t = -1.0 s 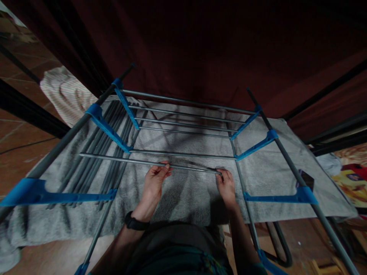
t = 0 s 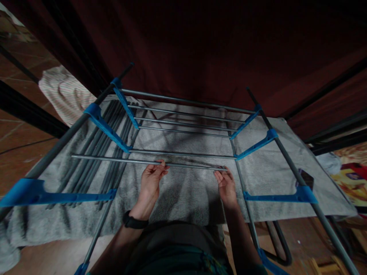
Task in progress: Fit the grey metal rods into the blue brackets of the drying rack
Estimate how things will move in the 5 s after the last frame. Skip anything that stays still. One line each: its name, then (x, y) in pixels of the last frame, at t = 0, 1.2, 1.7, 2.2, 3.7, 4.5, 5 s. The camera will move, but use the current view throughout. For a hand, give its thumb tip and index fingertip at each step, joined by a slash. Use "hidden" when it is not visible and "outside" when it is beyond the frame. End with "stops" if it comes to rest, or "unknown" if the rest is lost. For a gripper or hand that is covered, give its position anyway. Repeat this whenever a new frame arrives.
grey metal rod: (150, 163) (160, 163) (149, 159) (154, 158) (111, 116) (139, 91) (166, 90)
left hand: (166, 163)/(163, 163) (163, 163)/(160, 163) (157, 159)/(154, 158) (180, 165)/(177, 161) (189, 164)/(189, 159) (191, 169)/(189, 163) (193, 177)/(194, 174)
right hand: (224, 173)/(226, 169) (213, 173)/(212, 174) (224, 173)/(223, 172) (230, 176)/(230, 174) (211, 177)/(209, 174) (194, 184)/(190, 181) (188, 184)/(184, 179)

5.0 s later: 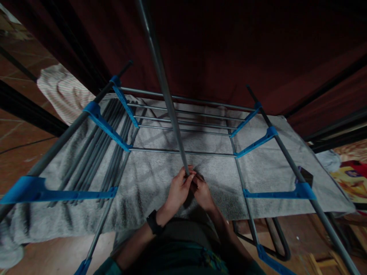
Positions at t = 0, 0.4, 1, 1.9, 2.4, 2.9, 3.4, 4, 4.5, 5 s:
grey metal rod: (165, 88) (203, 84) (267, 123) (261, 158) (260, 159) (251, 158) (241, 160) (214, 160) (200, 163) (192, 167)
left hand: (193, 175)/(194, 172) (189, 174)/(191, 168) (176, 171)/(181, 169) (162, 170)/(168, 161) (164, 170)/(166, 165) (158, 169)/(161, 163) (159, 170)/(161, 163) (156, 169)/(160, 164) (161, 172)/(164, 166) (162, 174)/(172, 167)
right hand: (188, 182)/(184, 177) (191, 181)/(186, 176) (216, 168)/(219, 154) (226, 162)/(224, 159) (230, 161)/(229, 160) (234, 161)/(232, 156) (231, 160)/(230, 160) (231, 160)/(228, 156) (223, 161)/(221, 163) (219, 166)/(219, 169)

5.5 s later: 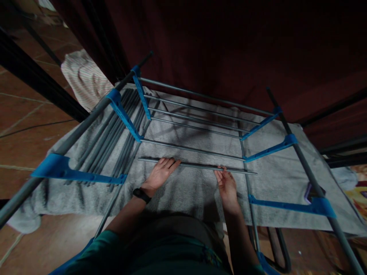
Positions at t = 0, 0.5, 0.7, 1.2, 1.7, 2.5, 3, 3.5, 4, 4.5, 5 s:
grey metal rod: (198, 166) (199, 167) (198, 167) (196, 167) (192, 164) (187, 162) (185, 164) (181, 162) stops
right hand: (223, 171)/(226, 172) (224, 170)/(225, 173) (224, 171)/(224, 171) (225, 170)/(225, 173) (227, 170)/(227, 172) (231, 171)/(231, 170) (234, 172)/(234, 174) stops

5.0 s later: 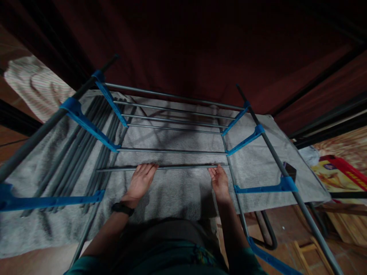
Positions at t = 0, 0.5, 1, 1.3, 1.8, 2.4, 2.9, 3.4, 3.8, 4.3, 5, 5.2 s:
grey metal rod: (163, 168) (165, 167) (167, 166) (166, 165) (167, 166) (168, 165) (169, 165) (170, 165) (170, 166) (171, 165) (173, 164) (175, 165)
left hand: (153, 172)/(159, 168) (153, 172)/(159, 165) (153, 170)/(155, 166) (152, 169)/(155, 165) (153, 170)/(156, 165) (153, 170)/(157, 166) (153, 169)/(155, 166) (154, 169)/(156, 165) (152, 169)/(154, 166) (152, 169)/(154, 163) (151, 169)/(154, 163) (147, 168)/(150, 162)

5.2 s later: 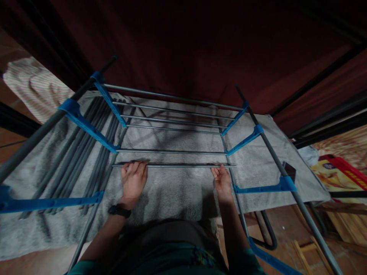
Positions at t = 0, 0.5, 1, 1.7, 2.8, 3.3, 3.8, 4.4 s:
grey metal rod: (174, 166) (175, 165) (176, 165) (174, 165) (166, 166) (170, 166) (169, 164) (165, 163)
left hand: (147, 169)/(149, 163) (132, 166)/(128, 160) (128, 166)/(120, 163) (128, 163)/(124, 169) (139, 165)/(135, 170) (144, 166)/(137, 172) (151, 163)/(146, 170) (159, 164)/(156, 165)

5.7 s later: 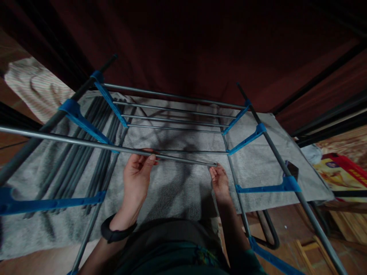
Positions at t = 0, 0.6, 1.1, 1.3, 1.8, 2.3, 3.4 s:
grey metal rod: (112, 147) (107, 146) (103, 136) (101, 136) (99, 122) (96, 105) (95, 92)
left hand: (156, 157)/(152, 152) (165, 159)/(162, 154) (167, 160)/(164, 155) (168, 161)/(166, 157) (172, 163)/(170, 158) (175, 168)/(174, 162) (180, 172)/(178, 167)
right hand: (216, 168)/(219, 167) (206, 168)/(206, 167) (198, 173)/(197, 171) (197, 174)/(194, 170) (191, 177)/(188, 173) (188, 179)/(182, 175) (185, 181)/(180, 175)

